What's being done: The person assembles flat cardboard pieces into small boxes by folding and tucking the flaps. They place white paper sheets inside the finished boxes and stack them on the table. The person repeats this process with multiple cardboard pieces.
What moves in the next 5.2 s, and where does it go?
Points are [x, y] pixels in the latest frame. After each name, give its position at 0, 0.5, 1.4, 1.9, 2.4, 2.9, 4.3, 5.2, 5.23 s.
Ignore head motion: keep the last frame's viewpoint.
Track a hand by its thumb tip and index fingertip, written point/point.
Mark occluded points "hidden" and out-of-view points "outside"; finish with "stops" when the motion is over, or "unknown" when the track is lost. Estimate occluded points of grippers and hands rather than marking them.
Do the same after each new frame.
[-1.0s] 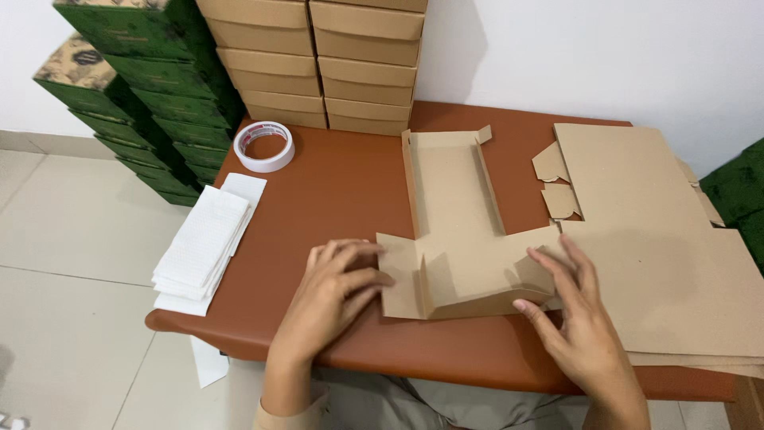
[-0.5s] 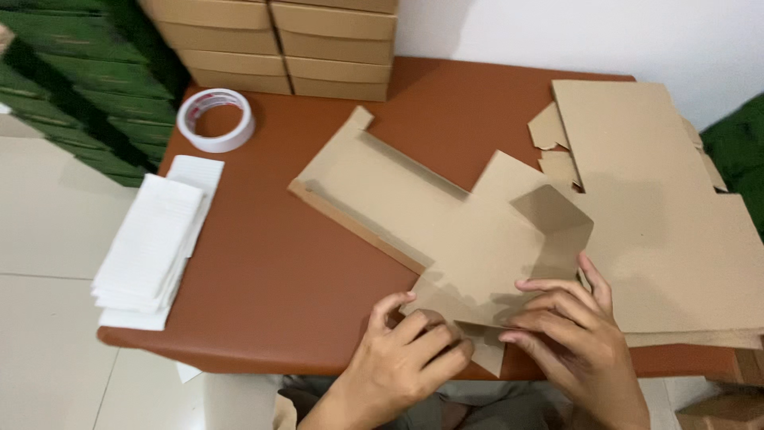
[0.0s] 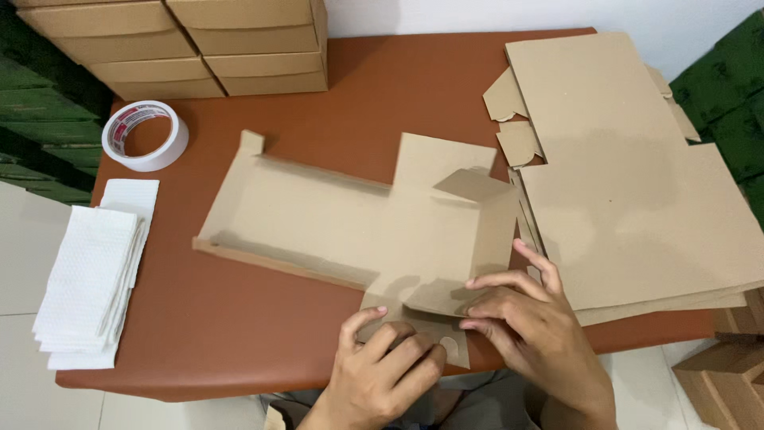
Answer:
brown cardboard box blank being folded: [370, 239] [355, 245] [342, 253] [331, 252] [331, 256] [383, 263] [361, 268] [363, 266] [357, 263]
left hand: [431, 345]/[435, 360] [436, 348]/[435, 365] [424, 338]/[425, 359] [413, 359]/[431, 347] [411, 347]/[424, 361] [359, 369]/[373, 392] [292, 354]/[287, 361] [289, 357]/[295, 368] [296, 367]/[295, 367]
right hand: [461, 321]/[472, 320] [462, 323]/[445, 312] [457, 342]/[440, 341] [433, 344]/[448, 346] [428, 321]/[428, 321] [560, 269]/[498, 271] [318, 388]/[317, 379] [309, 358]/[318, 366] [311, 355]/[319, 365]

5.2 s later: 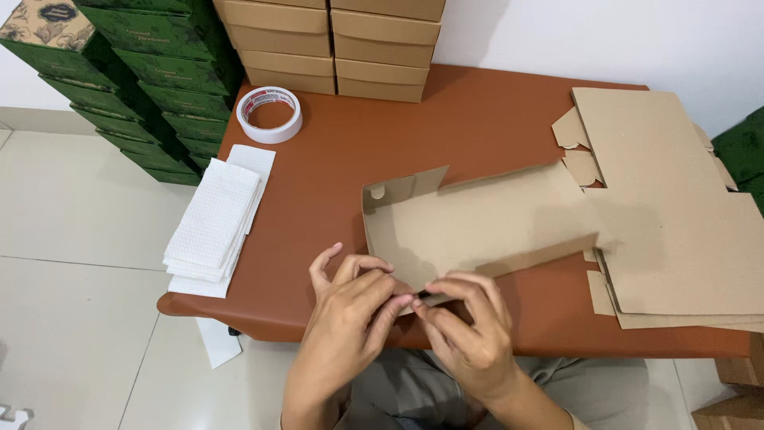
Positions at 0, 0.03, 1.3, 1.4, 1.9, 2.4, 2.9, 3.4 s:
brown cardboard box blank being folded: [475, 229] [470, 227] [476, 232] [477, 230] [462, 232] [458, 232] [462, 226] [467, 209]
left hand: [406, 295]/[404, 308] [411, 303]/[404, 307] [400, 295]/[390, 301] [396, 294]/[389, 306] [396, 290]/[377, 266] [423, 282]/[424, 290] [406, 280]/[419, 295] [419, 282]/[425, 295]
right hand: [416, 301]/[422, 310] [418, 299]/[423, 309] [410, 325]/[406, 308] [414, 296]/[415, 305] [559, 301]/[560, 262] [509, 286]/[513, 264] [486, 281]/[486, 281] [482, 268]/[465, 279]

